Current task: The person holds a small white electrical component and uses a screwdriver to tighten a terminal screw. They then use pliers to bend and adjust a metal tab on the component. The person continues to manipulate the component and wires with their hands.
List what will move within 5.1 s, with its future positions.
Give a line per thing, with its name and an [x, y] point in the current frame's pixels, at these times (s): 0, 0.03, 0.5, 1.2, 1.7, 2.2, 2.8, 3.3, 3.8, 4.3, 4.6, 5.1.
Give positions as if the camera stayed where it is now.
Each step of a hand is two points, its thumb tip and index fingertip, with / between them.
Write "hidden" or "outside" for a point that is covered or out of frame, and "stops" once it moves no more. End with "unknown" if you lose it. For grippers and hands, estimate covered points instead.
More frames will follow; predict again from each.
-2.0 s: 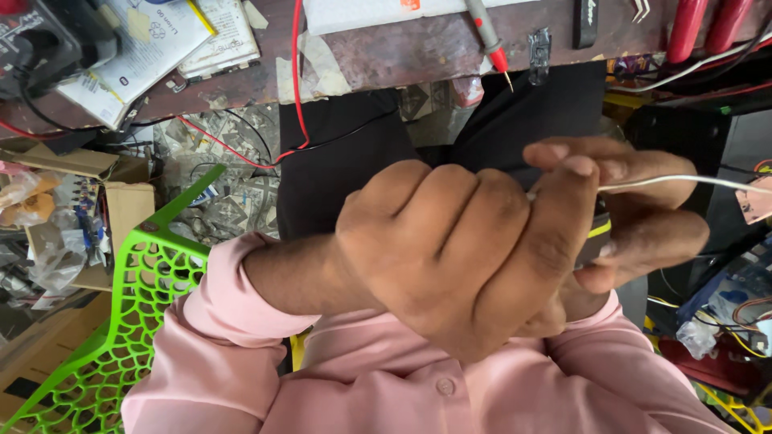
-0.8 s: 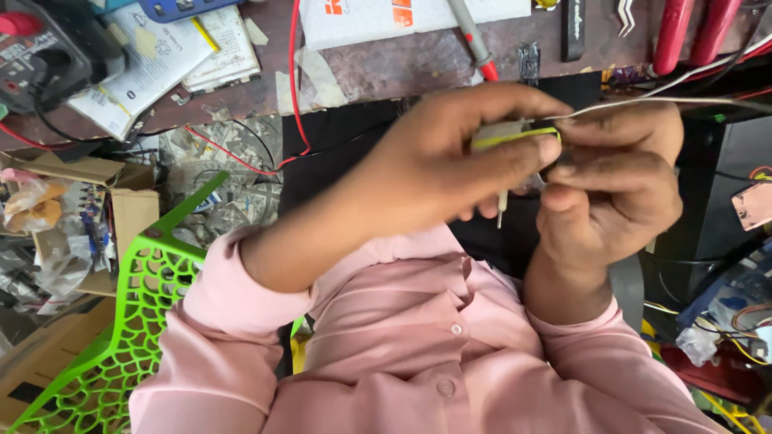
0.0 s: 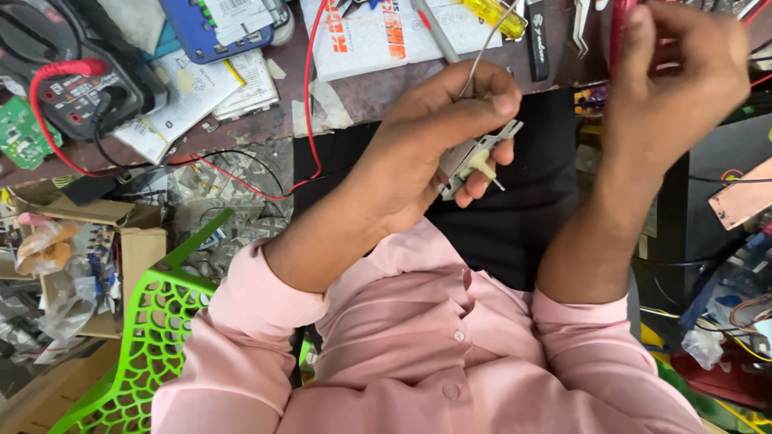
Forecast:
white thermostat component with wire: [473, 154] [474, 155] [458, 164] [421, 125] [439, 144] [457, 131] [459, 140] [462, 149] [466, 167] [471, 162] [475, 170] [475, 174]
red-handled pliers: [622, 24] [622, 24] [622, 24] [637, 18] [615, 111] [594, 197] [666, 167] [558, 204] [578, 222] [574, 251] [574, 232] [570, 216]
left hand: [501, 99]/[510, 101] [500, 101]/[513, 101] [472, 99]/[509, 118] outside/[461, 90] [437, 17]/[495, 104] [454, 29]/[477, 110] [462, 33]/[469, 107] [464, 37]/[492, 113] [478, 46]/[495, 152] [485, 37]/[503, 143] [488, 47]/[502, 155] [489, 59]/[499, 168]
right hand: [635, 34]/[651, 17] [625, 33]/[640, 17] [583, 32]/[600, 12] [602, 45]/[657, 4] [626, 74]/[662, 14] [625, 308]/[604, 176] [623, 307]/[626, 235] [590, 284]/[627, 189] [546, 279]/[566, 226] [550, 291]/[551, 239] [546, 289]/[552, 241] [549, 282]/[552, 227]

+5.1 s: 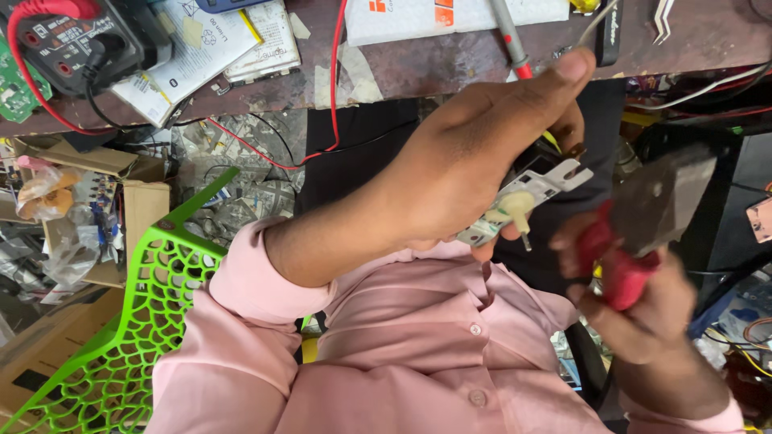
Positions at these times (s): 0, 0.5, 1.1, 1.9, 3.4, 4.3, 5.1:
white thermostat component with wire: [531, 183] [528, 182] [534, 192] [536, 213] [521, 177] [525, 167] [533, 168]
red-handled pliers: [630, 239] [735, 217] [751, 219] [685, 257] [616, 241] [592, 235] [667, 216]
left hand: [577, 47]/[556, 177] [577, 46]/[559, 168] [590, 58]/[566, 175] [610, 70]/[576, 193] [559, 49]/[559, 157] [517, 57]/[544, 135] [536, 55]/[558, 138]
right hand: [578, 293]/[591, 237] [610, 302]/[647, 206] [659, 308]/[679, 197] [594, 286]/[644, 239] [563, 301]/[570, 232] [541, 294]/[609, 202] [585, 286]/[638, 208]

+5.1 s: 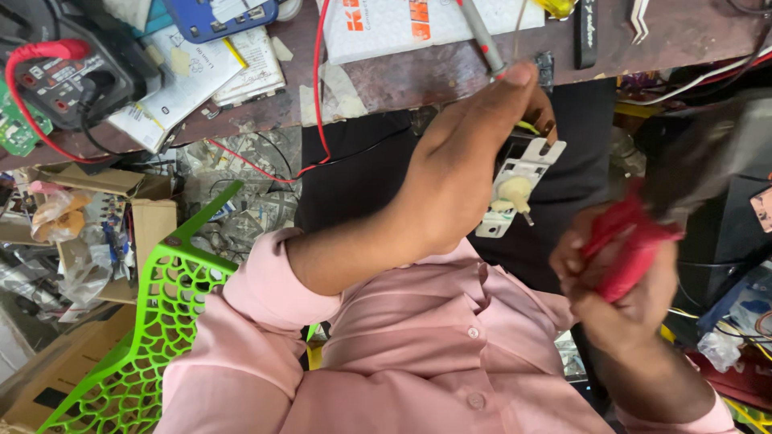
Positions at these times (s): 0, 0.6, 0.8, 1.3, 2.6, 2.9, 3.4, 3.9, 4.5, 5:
white thermostat component with wire: [516, 175] [514, 178] [519, 143] [518, 145] [611, 202] [605, 217] [622, 243] [610, 271] [584, 230] [574, 162]
red-handled pliers: [651, 215] [623, 189] [690, 113] outside [692, 24] stops
left hand: [511, 71]/[539, 146] [520, 72]/[539, 151] [581, 147]/[551, 117] [521, 165]/[547, 104] [569, 230]/[584, 121] [564, 237]/[602, 126] [553, 247]/[612, 157] [552, 270]/[580, 188] [552, 249]/[566, 158] [538, 139]/[594, 134]
right hand: [579, 285]/[624, 207] [569, 271]/[614, 171] [631, 203]/[728, 98] [679, 87]/outside [657, 242]/[674, 198] [666, 242]/[706, 185] [632, 268]/[672, 210] [643, 314]/[658, 258] [640, 269]/[616, 214] [585, 195]/[606, 119]

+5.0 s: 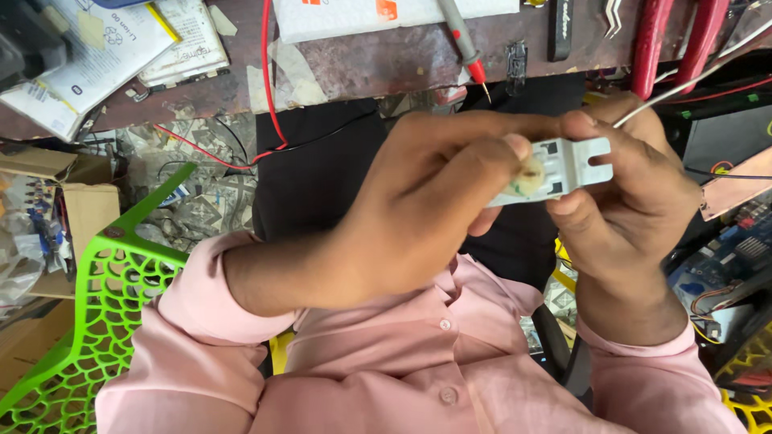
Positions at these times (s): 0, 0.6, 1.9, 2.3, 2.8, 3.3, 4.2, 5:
white thermostat component with wire: [545, 169] [566, 225] [574, 284] [568, 316] [598, 369] [606, 355] [606, 302] [609, 214]
left hand: [511, 147]/[568, 142] [565, 213]/[547, 177] [540, 283]/[569, 316] [553, 309]/[578, 364] [521, 313]/[547, 367] [519, 288]/[555, 373] [534, 272]/[589, 316] [527, 315]/[585, 249]
right hand: [555, 203]/[579, 121] [577, 290]/[633, 167] [614, 363]/[614, 278] [613, 390]/[619, 333] [685, 395]/[681, 383] [677, 373]/[683, 366] [673, 303]/[692, 306] [632, 252]/[683, 187]

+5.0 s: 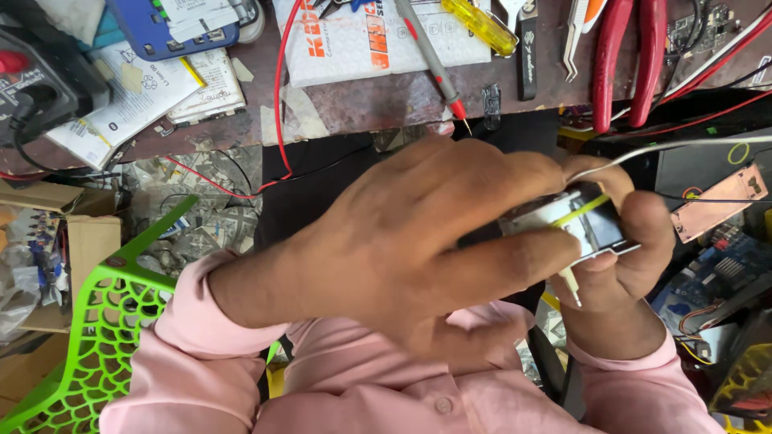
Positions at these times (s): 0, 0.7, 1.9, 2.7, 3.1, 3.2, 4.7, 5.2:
white thermostat component with wire: [567, 224] [546, 281] [511, 201] [524, 159] [520, 182] [515, 184] [555, 254] [552, 229]
left hand: [502, 312]/[539, 247] [480, 261]/[545, 207] [484, 236]/[525, 123] [499, 162]/[535, 128] [479, 152]/[535, 172] [485, 151]/[506, 201] [519, 264]/[552, 186] [511, 240]/[548, 159]
right hand: [595, 260]/[629, 202] [537, 309]/[574, 254] [544, 249]/[559, 194] [576, 180]/[572, 130] [566, 205]/[568, 141] [560, 212]/[569, 147] [523, 261]/[595, 197] [554, 239]/[589, 177]

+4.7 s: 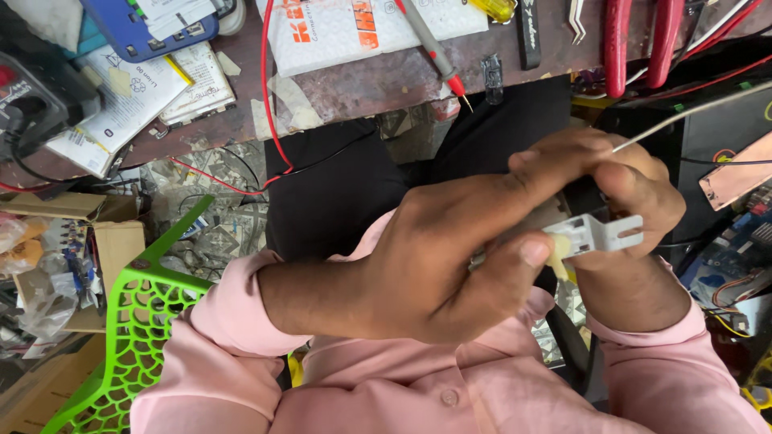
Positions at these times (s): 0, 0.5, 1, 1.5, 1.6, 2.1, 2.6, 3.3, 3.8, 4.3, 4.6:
white thermostat component with wire: [569, 231] [566, 204] [539, 193] [529, 186] [529, 181] [414, 146] [395, 164] [392, 174] [420, 145] [487, 184] [501, 189]
red-handled pliers: [642, 34] [642, 34] [642, 34] [642, 34] [642, 34] [642, 34] [642, 34] outside [684, 176] [633, 215] [626, 196]
left hand: [528, 244]/[561, 158] [519, 219]/[557, 128] [519, 215]/[558, 126] [520, 221]/[540, 99] [537, 223]/[550, 88] [420, 169]/[408, 117] [415, 179]/[394, 128] [417, 186]/[386, 135] [444, 165]/[420, 99] [523, 215]/[481, 132] [524, 200]/[491, 131]
right hand: [537, 241]/[612, 166] [571, 214]/[606, 145] [565, 208]/[585, 162] [562, 199]/[574, 152] [557, 192]/[573, 139] [446, 162]/[450, 118] [625, 62]/[682, 17] [671, 48]/[680, 19] [598, 206]/[692, 134] [520, 241]/[576, 169] [519, 245]/[547, 185]

